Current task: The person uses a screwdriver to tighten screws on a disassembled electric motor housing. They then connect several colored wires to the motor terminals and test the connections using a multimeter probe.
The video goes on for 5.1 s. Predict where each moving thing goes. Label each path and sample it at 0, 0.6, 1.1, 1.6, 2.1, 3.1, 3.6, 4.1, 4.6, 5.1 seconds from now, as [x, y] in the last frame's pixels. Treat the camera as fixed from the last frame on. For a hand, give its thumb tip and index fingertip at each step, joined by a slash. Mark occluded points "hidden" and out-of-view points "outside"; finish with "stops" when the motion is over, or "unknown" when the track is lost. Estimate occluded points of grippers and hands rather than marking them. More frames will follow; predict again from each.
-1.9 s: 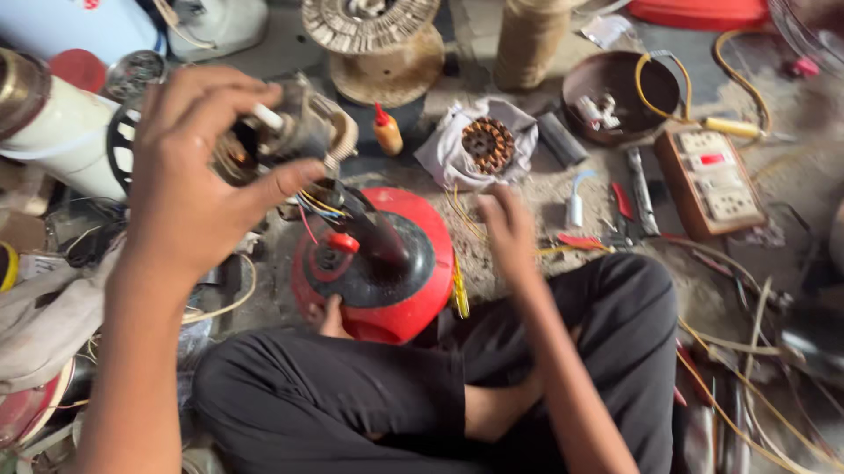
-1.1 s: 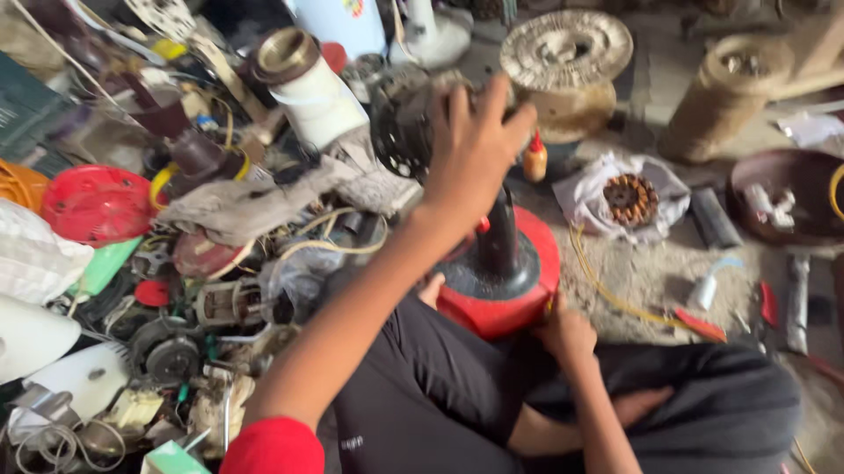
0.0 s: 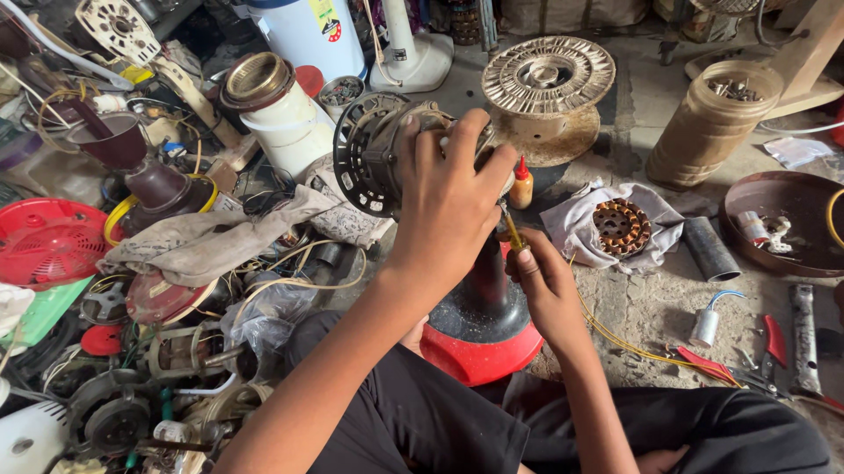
table fan with exposed motor and red base: [402, 161] [407, 158] [405, 153] [418, 149] [415, 143] stops
yellow-handled screwdriver: [516, 238] [512, 241] [511, 244] [505, 240] [503, 230] [510, 239] [510, 235] [510, 254] [526, 226] [518, 231]
left hand: [494, 199]/[508, 151] [492, 201]/[508, 154] [481, 199]/[500, 162] [473, 198]/[498, 163] [476, 190]/[502, 155] [485, 193]/[507, 154] [484, 193]/[508, 154] [489, 188]/[511, 157] [488, 193]/[510, 158] [488, 198]/[508, 158]
right hand: [517, 251]/[503, 237] [523, 251]/[496, 251] [527, 247]/[496, 241] [506, 241]/[507, 253] [509, 242]/[508, 233] [502, 250]/[510, 234] [519, 246]/[499, 252] [531, 253]/[499, 244] [526, 237]/[533, 219] [526, 238]/[515, 225]

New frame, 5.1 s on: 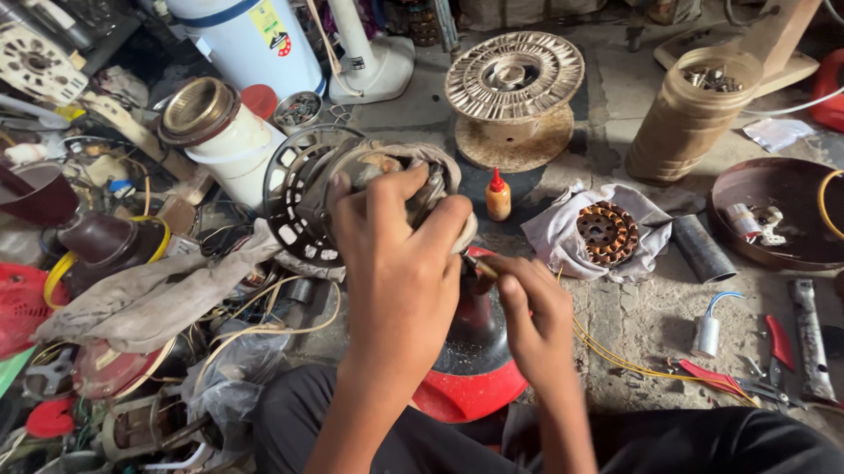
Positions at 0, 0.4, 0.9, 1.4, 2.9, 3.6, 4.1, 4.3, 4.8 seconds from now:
table fan with exposed motor and red base: [359, 198] [357, 197] [353, 200] [361, 213] [337, 223] [340, 230] [346, 232] stops
yellow-handled screwdriver: [491, 273] [506, 290] [521, 290] [509, 292] [486, 317] [507, 310] [506, 304] [505, 303] [498, 304]
left hand: [448, 250]/[463, 209] [453, 237]/[464, 209] [447, 239]/[461, 208] [445, 252]/[468, 175] [401, 275]/[420, 214] [392, 268]/[425, 214] [403, 264]/[427, 212] [406, 268]/[429, 214] [411, 265]/[432, 209]
right hand: [501, 278]/[488, 263] [482, 278]/[487, 272] [494, 260]/[509, 264] [478, 254]/[486, 250] [480, 263]/[484, 262] [497, 243]/[488, 245] [489, 246]/[482, 246] stops

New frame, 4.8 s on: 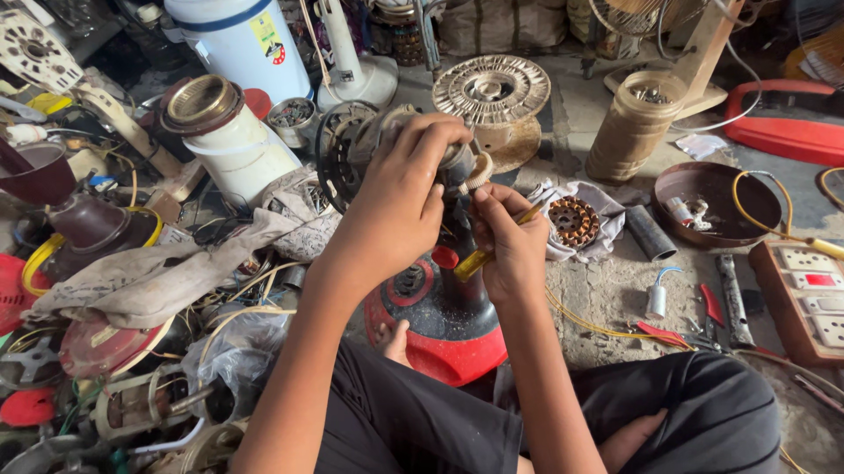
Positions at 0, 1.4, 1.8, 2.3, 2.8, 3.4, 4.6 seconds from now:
table fan with exposed motor and red base: [396, 155] [399, 154] [402, 146] [406, 139] [393, 159] [410, 139] [401, 147]
yellow-handled screwdriver: [493, 244] [508, 205] [505, 204] [501, 194] [520, 189] [510, 190] [498, 200]
left hand: [438, 189]/[464, 134] [461, 172]/[480, 107] [461, 166]/[480, 103] [469, 158]/[485, 95] [471, 152]/[475, 104] [483, 131]/[488, 77] [475, 139]/[478, 85]
right hand: [483, 195]/[479, 193] [480, 172]/[483, 165] [481, 171]/[478, 166] [482, 159]/[477, 158] [488, 164]/[486, 162] [483, 162]/[484, 158] [480, 166]/[479, 160]

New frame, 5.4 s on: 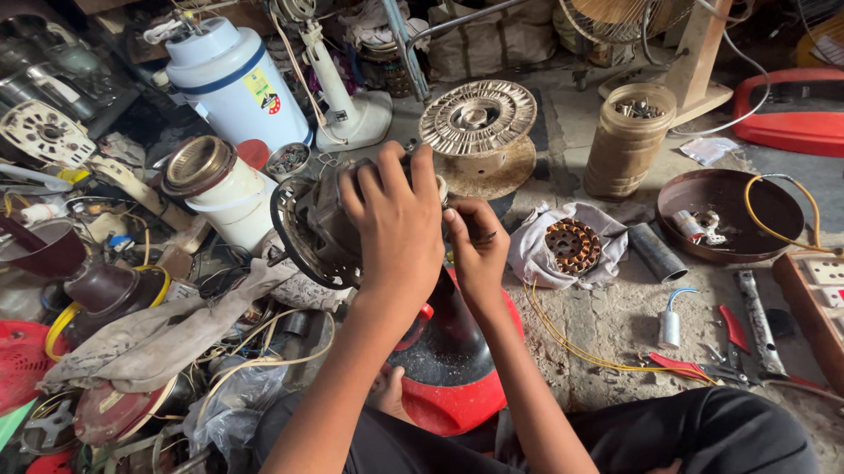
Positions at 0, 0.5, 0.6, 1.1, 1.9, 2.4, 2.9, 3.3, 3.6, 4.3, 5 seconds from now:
yellow-handled screwdriver: [468, 245] [480, 244] [479, 245] [467, 239] [468, 245] [468, 249] [463, 248] [472, 255] [496, 260] [465, 241] [458, 239]
left hand: [425, 203]/[418, 149] [430, 198]/[420, 148] [428, 202]/[419, 149] [428, 193]/[418, 148] [426, 205]/[419, 145] [424, 196]/[420, 148] [429, 199]/[421, 149] [425, 211]/[422, 152] [437, 211]/[422, 148] [421, 183]/[414, 143] [434, 198]/[418, 141]
right hand: [448, 211]/[448, 210] [452, 212]/[460, 207] [451, 214]/[456, 204] [454, 214]/[452, 211] [451, 206]/[455, 219] [452, 209]/[448, 222] [449, 215]/[449, 205] [459, 214]/[458, 233] [489, 192]/[474, 211] [466, 255]/[464, 239] [465, 244]/[450, 228]

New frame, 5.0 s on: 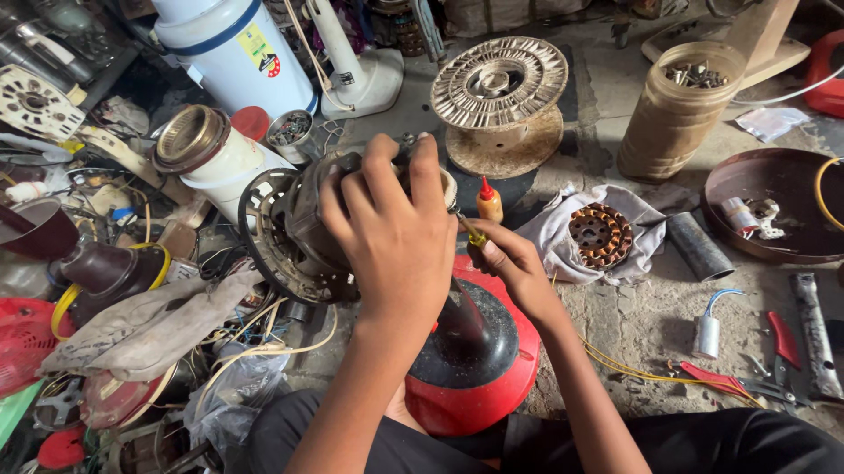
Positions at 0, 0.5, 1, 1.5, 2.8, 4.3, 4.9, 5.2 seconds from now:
yellow-handled screwdriver: [476, 238] [479, 244] [478, 242] [487, 233] [479, 243] [486, 239] [483, 245] [498, 233]
left hand: [444, 204]/[423, 140] [446, 212]/[424, 142] [448, 212]/[424, 141] [443, 206]/[422, 139] [431, 198]/[417, 142] [429, 169]/[421, 137] [422, 165]/[419, 135] [422, 167]/[416, 130]
right hand: [484, 246]/[467, 224] [480, 254]/[472, 232] [480, 255]/[473, 233] [479, 247]/[488, 215] [493, 236]/[469, 255] [484, 241]/[493, 232] [478, 267]/[473, 262] [490, 244]/[503, 230]

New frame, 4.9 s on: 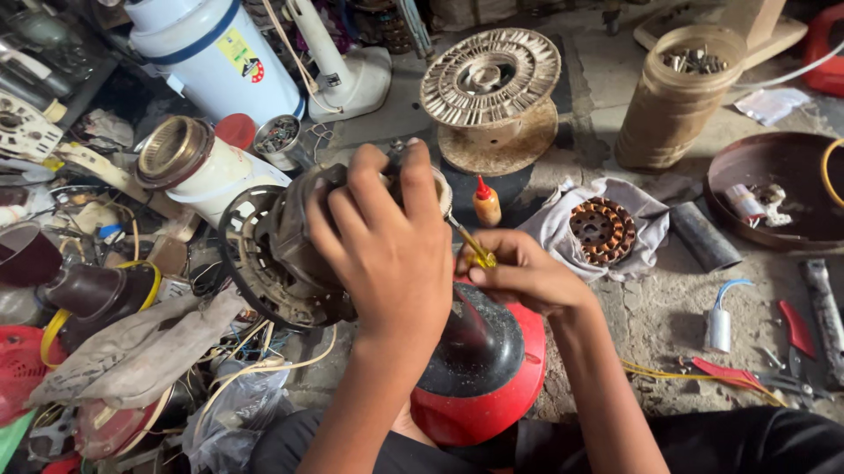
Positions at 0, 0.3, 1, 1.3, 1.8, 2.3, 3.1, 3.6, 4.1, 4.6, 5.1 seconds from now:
table fan with exposed motor and red base: [316, 240] [308, 233] [310, 243] [309, 241] [319, 237] [308, 240] [310, 233] [302, 235] [305, 241] [144, 290] [96, 324]
yellow-handled screwdriver: [480, 253] [496, 240] [477, 252] [491, 239] [485, 263] [490, 237] [481, 240] [479, 243] [490, 245] [347, 274] [287, 271]
left hand: [413, 175]/[409, 145] [413, 177]/[405, 140] [425, 207]/[406, 149] [437, 211]/[409, 146] [426, 191]/[419, 148] [441, 206]/[412, 143] [432, 206]/[406, 144] [431, 200]/[400, 141] [430, 200]/[409, 148] [266, 255]/[138, 189] [201, 266]/[70, 224]
right hand: [476, 277]/[470, 271] [488, 252]/[501, 237] [498, 260]/[483, 258] [483, 246]/[497, 233] [496, 248]/[484, 286] [497, 241]/[501, 235] [476, 257]/[484, 245] [482, 248]/[482, 249] [503, 259]/[500, 258] [354, 283]/[359, 266] [294, 285]/[303, 266]

